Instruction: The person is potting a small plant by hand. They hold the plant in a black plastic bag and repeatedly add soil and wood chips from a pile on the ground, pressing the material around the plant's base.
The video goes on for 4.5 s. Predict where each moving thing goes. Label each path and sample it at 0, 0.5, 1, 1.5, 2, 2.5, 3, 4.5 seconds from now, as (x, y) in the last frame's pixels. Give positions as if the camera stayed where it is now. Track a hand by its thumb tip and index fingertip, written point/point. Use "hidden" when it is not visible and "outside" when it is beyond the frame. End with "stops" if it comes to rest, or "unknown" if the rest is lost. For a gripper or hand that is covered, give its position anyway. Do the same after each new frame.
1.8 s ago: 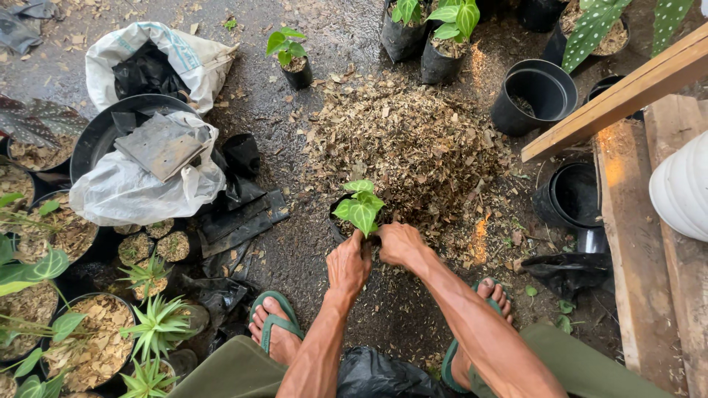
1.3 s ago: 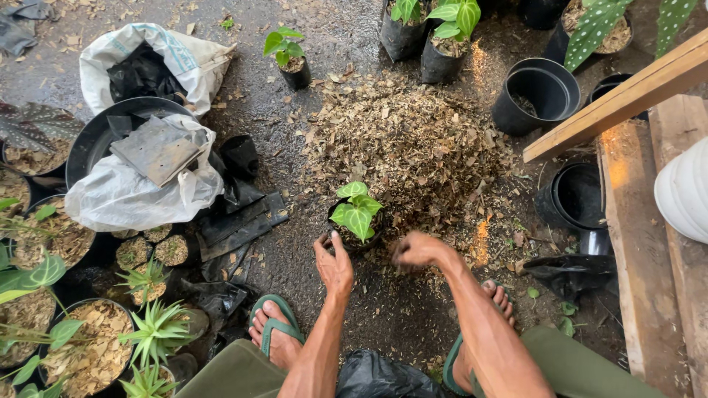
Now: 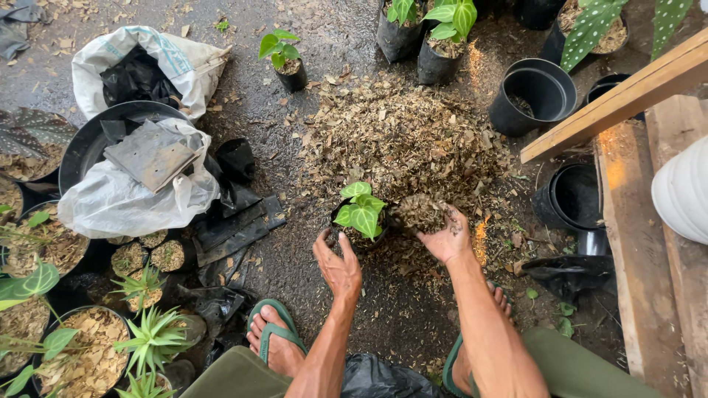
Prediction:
left hand: (341, 235)/(328, 232) (352, 232)/(340, 222) (364, 234)/(346, 223) (366, 232)/(352, 222) (363, 235)/(352, 224) (362, 233)/(352, 221) (363, 233)/(352, 221) (415, 188)/(415, 183)
right hand: (446, 205)/(431, 202) (412, 213)/(418, 206) (400, 233)/(394, 217) (402, 242)/(392, 216) (398, 252)/(383, 231) (386, 227)/(393, 219) (386, 222)/(385, 210) (429, 193)/(423, 203)

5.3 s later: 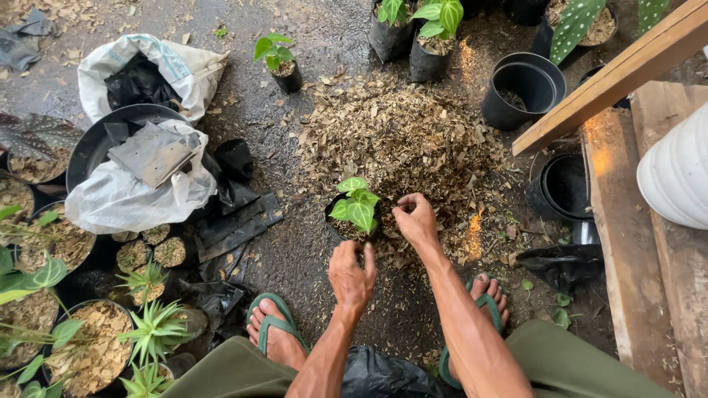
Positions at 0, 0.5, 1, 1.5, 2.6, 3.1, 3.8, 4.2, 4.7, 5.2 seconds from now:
left hand: (367, 245)/(361, 254) (365, 248)/(356, 232) (363, 242)/(362, 239) (351, 245)/(346, 243) (369, 241)/(367, 241) (378, 252)/(372, 259) (349, 242)/(325, 229) (374, 231)/(339, 215) (369, 217)/(349, 212) (362, 213)/(343, 214)
right hand: (398, 213)/(400, 203) (387, 227)/(383, 215) (398, 246)/(380, 229) (385, 256)/(367, 235) (393, 231)/(386, 218) (404, 244)/(401, 231) (417, 207)/(428, 196) (435, 208)/(428, 205) (427, 209)/(417, 210) (390, 212)/(380, 213)

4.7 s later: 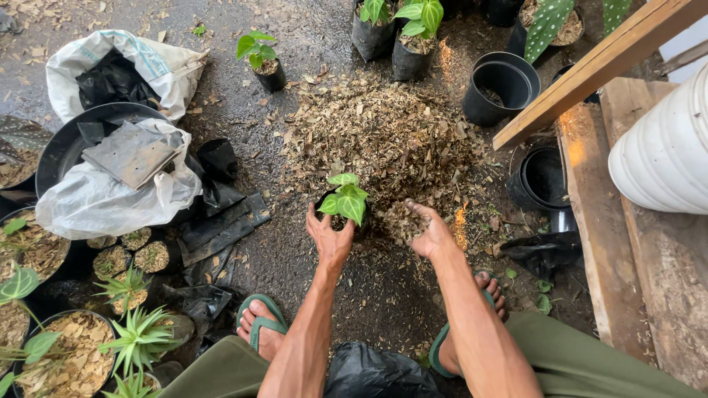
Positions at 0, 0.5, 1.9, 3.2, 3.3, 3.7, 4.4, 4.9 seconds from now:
left hand: (357, 215)/(336, 211) (349, 211)/(330, 213) (347, 248)/(341, 230) (355, 244)/(354, 235) (354, 241)/(356, 237) (349, 251)/(351, 235) (333, 220)/(325, 201) (337, 220)/(330, 209)
right hand: (412, 205)/(403, 207) (378, 209)/(367, 211) (368, 237)/(363, 224) (383, 238)/(369, 223) (386, 239)/(365, 223) (371, 236)/(370, 228) (370, 221)/(371, 209) (357, 217)/(358, 201)

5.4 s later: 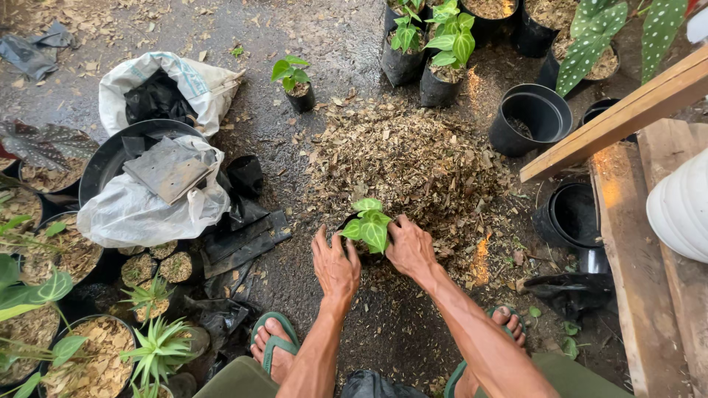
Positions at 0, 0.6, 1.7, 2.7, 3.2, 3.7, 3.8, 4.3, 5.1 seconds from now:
small green plant in black plastic bag: (365, 231) (364, 230) (363, 234) (360, 236) (356, 245) stops
left hand: (348, 242)/(339, 237) (355, 243)/(347, 237) (343, 242)/(331, 246) (331, 233)/(327, 245) (333, 238)/(328, 243) (340, 251)/(330, 237) (347, 254)/(334, 237) (354, 251)/(334, 236) (352, 256)/(334, 249)
right hand: (390, 238)/(393, 227) (382, 250)/(391, 249) (374, 279)/(365, 255) (381, 252)/(384, 258) (375, 255)/(385, 260) (371, 257)/(382, 264) (370, 262)/(377, 268) (382, 247)/(390, 241) (386, 235)/(389, 224)

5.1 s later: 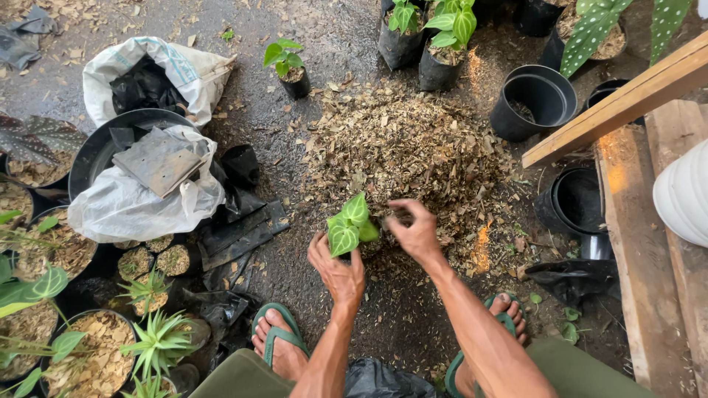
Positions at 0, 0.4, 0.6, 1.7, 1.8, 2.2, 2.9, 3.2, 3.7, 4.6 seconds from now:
left hand: (352, 245)/(333, 238) (384, 268)/(373, 257) (398, 265)/(385, 245) (374, 252)/(357, 219) (374, 252)/(356, 219) (371, 252)/(355, 218) (370, 254)/(356, 220) (369, 255)/(357, 222) (368, 254)/(357, 222) (359, 260)/(348, 268)
right hand: (386, 223)/(388, 212) (408, 218)/(411, 209) (399, 228)/(415, 199) (396, 216)/(394, 214) (396, 215)/(390, 213) (399, 222)/(398, 219) (398, 238)/(389, 229) (389, 239)/(388, 230) (380, 228)/(384, 222) (381, 216)/(391, 208)

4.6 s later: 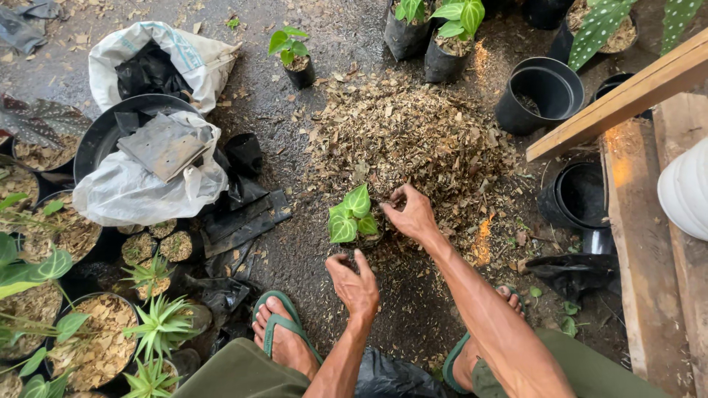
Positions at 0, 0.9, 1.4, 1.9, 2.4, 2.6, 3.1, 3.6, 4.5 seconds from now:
left hand: (360, 251)/(349, 258) (361, 249)/(358, 242) (373, 247)/(368, 237) (371, 243)/(368, 239) (367, 248)/(364, 236) (367, 248)/(364, 239) (366, 242)/(359, 238) (360, 245)/(350, 228) (362, 233)/(343, 214)
right hand: (383, 208)/(393, 200) (382, 247)/(370, 234) (400, 234)/(385, 217) (406, 240)/(381, 217) (396, 240)/(381, 217) (396, 242)/(381, 220) (395, 243)/(380, 229) (393, 235)/(388, 214) (441, 185)/(434, 180)

